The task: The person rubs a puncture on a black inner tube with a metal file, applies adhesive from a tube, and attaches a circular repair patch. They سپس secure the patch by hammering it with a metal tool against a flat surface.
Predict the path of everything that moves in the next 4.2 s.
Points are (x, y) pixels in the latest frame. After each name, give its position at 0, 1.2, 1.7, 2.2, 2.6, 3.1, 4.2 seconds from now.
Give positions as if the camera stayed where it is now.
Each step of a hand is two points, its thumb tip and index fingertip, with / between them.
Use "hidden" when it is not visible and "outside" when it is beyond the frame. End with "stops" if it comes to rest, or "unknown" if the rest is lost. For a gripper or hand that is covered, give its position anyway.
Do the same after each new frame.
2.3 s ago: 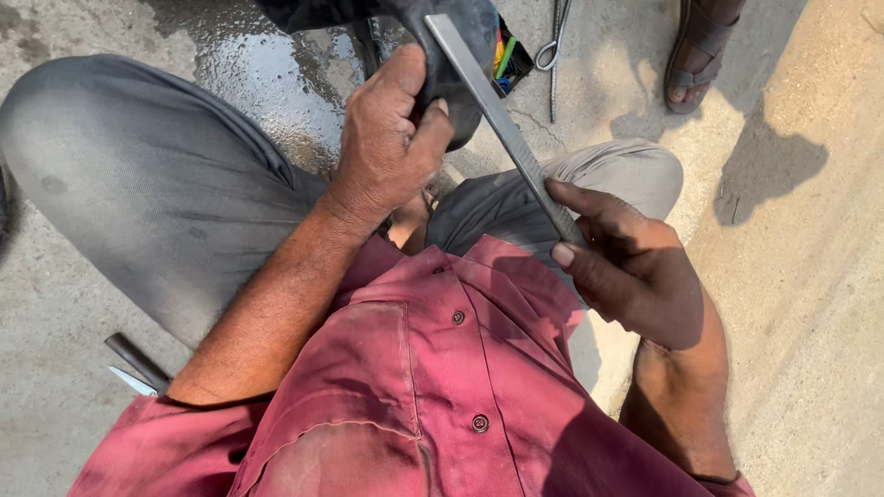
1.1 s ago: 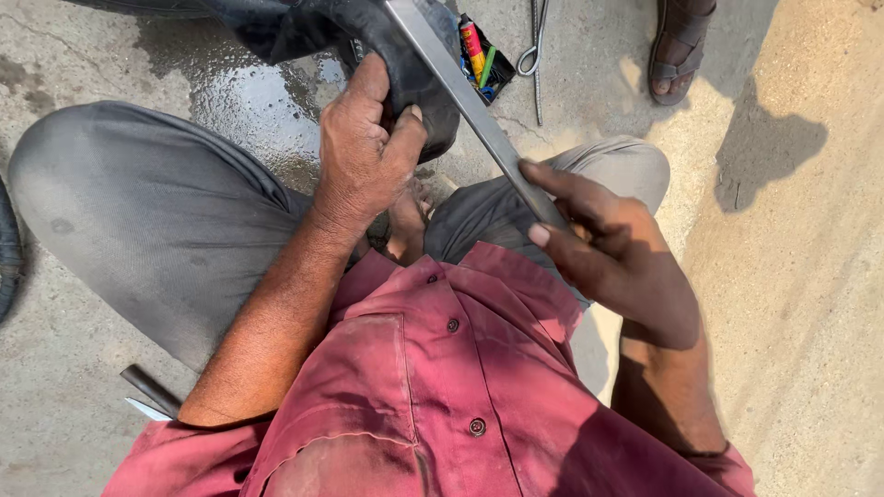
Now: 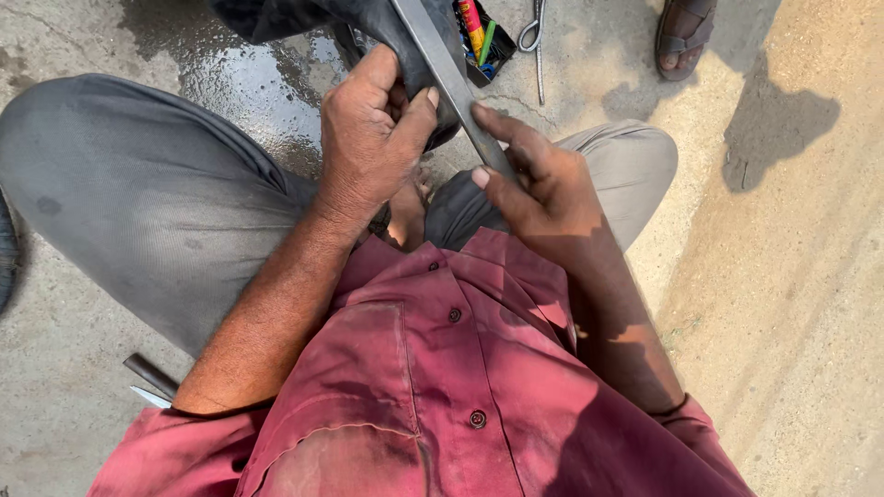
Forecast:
black inner tube: (401, 41) (390, 34) (379, 27) (379, 44) (371, 39) (411, 52) (344, 43)
flat metal file: (450, 80) (445, 98) (428, 70) (428, 58) (416, 55) (472, 49) (617, 36)
left hand: (430, 91)/(415, 92) (439, 93)/(434, 72) (422, 91)/(411, 72) (408, 96)/(394, 73) (401, 101)/(393, 62) (425, 114)/(422, 85) (236, 27)/(274, 53)
right hand: (484, 180)/(484, 114) (500, 223)/(497, 161) (484, 189)/(483, 128) (477, 160)/(475, 94) (484, 175)/(480, 111) (491, 145)/(491, 77) (546, 103)/(547, 107)

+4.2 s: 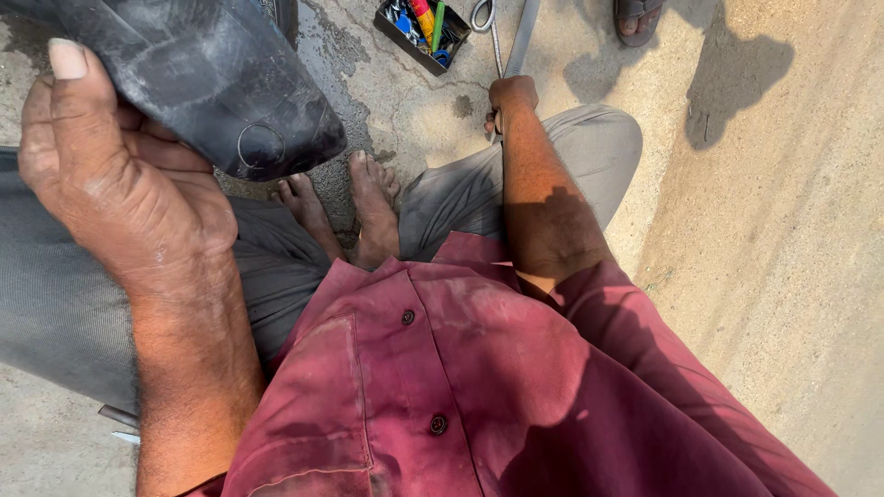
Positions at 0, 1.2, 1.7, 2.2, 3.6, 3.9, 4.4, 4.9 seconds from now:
black inner tube: (214, 76) (193, 24) (175, 23) (218, 53) (234, 86) (227, 85) (206, 97) (209, 102)
flat metal file: (522, 41) outside outside outside hidden hidden hidden hidden
red and yellow adhesive tube: (423, 17) hidden outside outside hidden hidden outside outside
left hand: (67, 77)/(131, 97) (157, 78)/(139, 44) (160, 88)/(135, 48) (187, 94)/(163, 67) (130, 109)/(75, 61) (172, 122)/(175, 141) (128, 115)/(162, 127) (137, 126)/(169, 124)
right hand: (498, 89)/(499, 93) (417, 22)/outside outside outside/(421, 20) outside outside (239, 8)/outside (238, 9)/outside

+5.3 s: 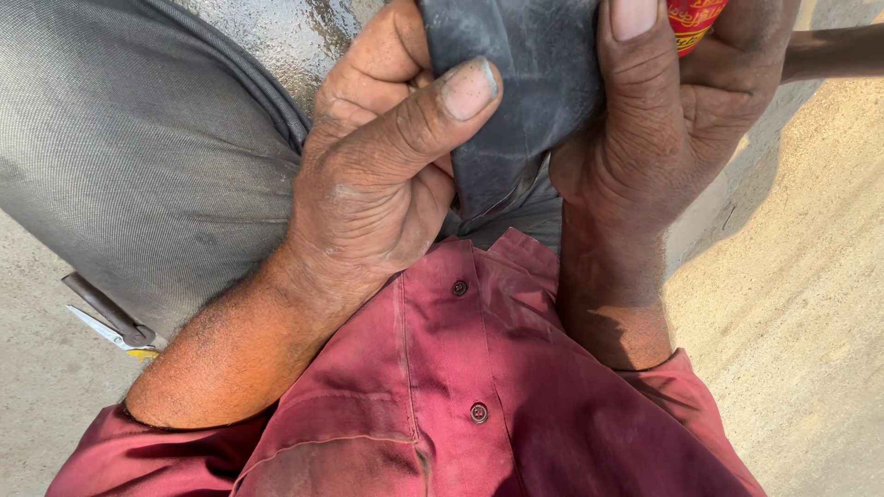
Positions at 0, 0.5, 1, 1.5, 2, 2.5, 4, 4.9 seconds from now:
red and yellow adhesive tube: (693, 19) (687, 16) (702, 23) (686, 28) (681, 22) (674, 24) (680, 25) (694, 26)
left hand: (466, 85)/(473, 89) (465, 108)/(483, 86) (486, 90)/(486, 83) (478, 95)/(473, 96) (467, 92)/(496, 74) (477, 96)/(501, 87) (506, 149)/(491, 80) (514, 162)/(515, 106)
right hand: (641, 3)/outside (633, 4)/outside (635, 3)/outside (637, 5)/outside outside (622, 5)/(642, 3) outside/(633, 39) outside/(651, 39)

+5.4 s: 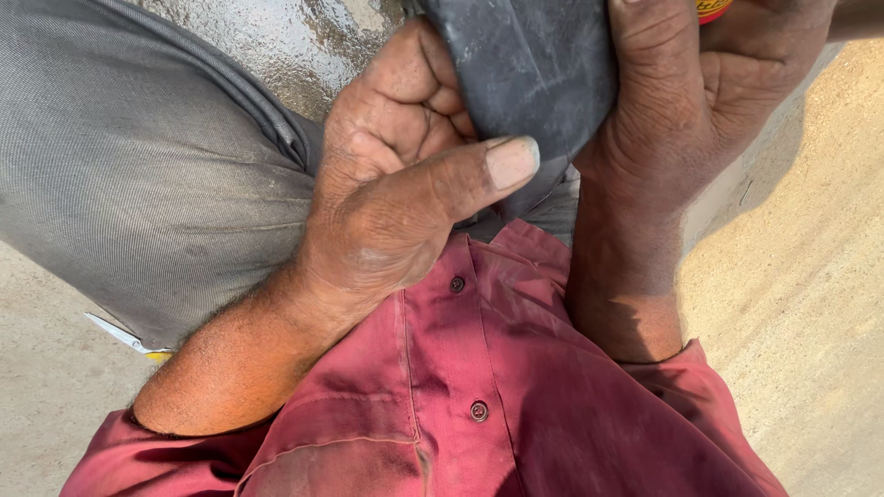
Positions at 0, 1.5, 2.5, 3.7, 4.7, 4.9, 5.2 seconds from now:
black inner tube: (532, 69) (530, 33) (540, 46) outside (515, 50) (485, 42) (497, 43)
flat metal file: hidden hidden (698, 131) (647, 38) (692, 193) (586, 188) (634, 216)
red and yellow adhesive tube: (713, 8) outside hidden (587, 42) stops
left hand: (504, 161)/(484, 114) (529, 148)/(549, 98) (497, 102)/(509, 23) (499, 123)/(472, 24) (501, 80)/(485, 32) (492, 92)/(479, 69) (486, 64)/(483, 40)
right hand: outside/(665, 17) outside outside (593, 81)/(602, 85) (610, 235)/(655, 133) (586, 289)/(616, 202) (576, 243)/(607, 146)

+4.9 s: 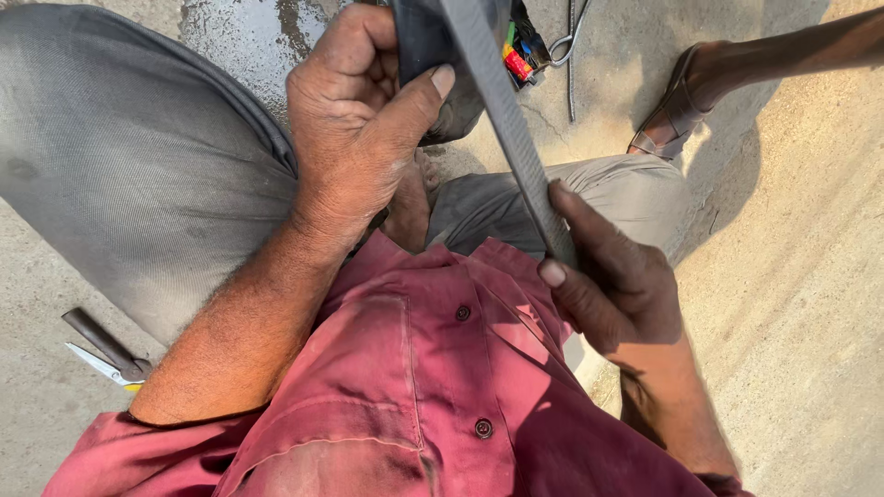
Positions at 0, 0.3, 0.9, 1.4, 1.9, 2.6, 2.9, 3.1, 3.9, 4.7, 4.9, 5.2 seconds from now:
black inner tube: (435, 41) (446, 47) (466, 54) (456, 52) (448, 64) (478, 63) (454, 58) (460, 59) (467, 58) (454, 56) (432, 54) (420, 46)
flat metal file: (506, 117) (517, 94) (521, 129) (518, 103) (530, 101) (547, 129) (556, 126) (541, 116) (535, 115) (515, 124) (510, 103) (481, 106)
left hand: (445, 82)/(432, 60) (440, 65)/(435, 43) (447, 77)/(435, 54) (452, 85)/(442, 67) (448, 82)/(451, 56) (465, 84)/(466, 62) (453, 82)/(455, 50) (457, 82)/(462, 55) (457, 87)/(460, 50) (439, 84)/(442, 36) (422, 84)/(417, 23) (433, 76)/(427, 42)
right hand: (541, 250)/(555, 171) (528, 210)/(543, 127) (543, 259)/(549, 183) (526, 224)/(534, 149) (519, 206)/(527, 132) (549, 248)/(555, 171) (553, 235)/(558, 156) (532, 215)/(545, 139) (536, 222)/(546, 148) (538, 232)/(541, 151) (518, 195)/(522, 113) (499, 198)/(504, 119)

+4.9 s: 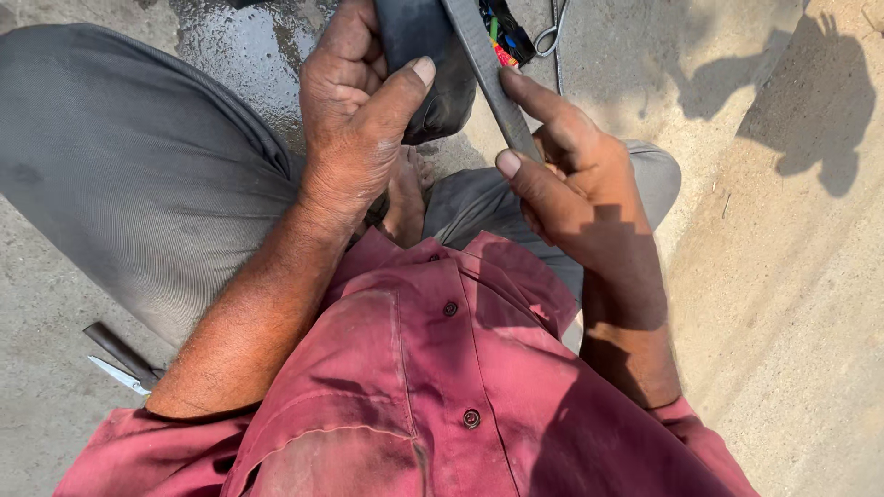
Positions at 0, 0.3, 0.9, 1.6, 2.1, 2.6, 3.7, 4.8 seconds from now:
black inner tube: (425, 44) (415, 39) (409, 30) (423, 37) (424, 34) (431, 36) (433, 51) (446, 49)
flat metal file: (486, 66) (464, 71) (484, 79) (472, 66) (481, 70) (506, 84) (482, 89) (527, 111)
left hand: (416, 74)/(410, 15) (428, 67)/(422, 34) (409, 60)/(378, 12) (433, 58)/(414, 27) (435, 46)/(412, 15) (432, 57)/(413, 21) (442, 59)/(434, 38) (441, 71)/(435, 43)
right hand: (513, 182)/(515, 102) (494, 185)/(498, 107) (521, 207)/(519, 126) (509, 187)/(511, 112) (517, 191)/(520, 114) (540, 211)/(541, 130) (513, 196)/(522, 117) (558, 231)/(559, 154)

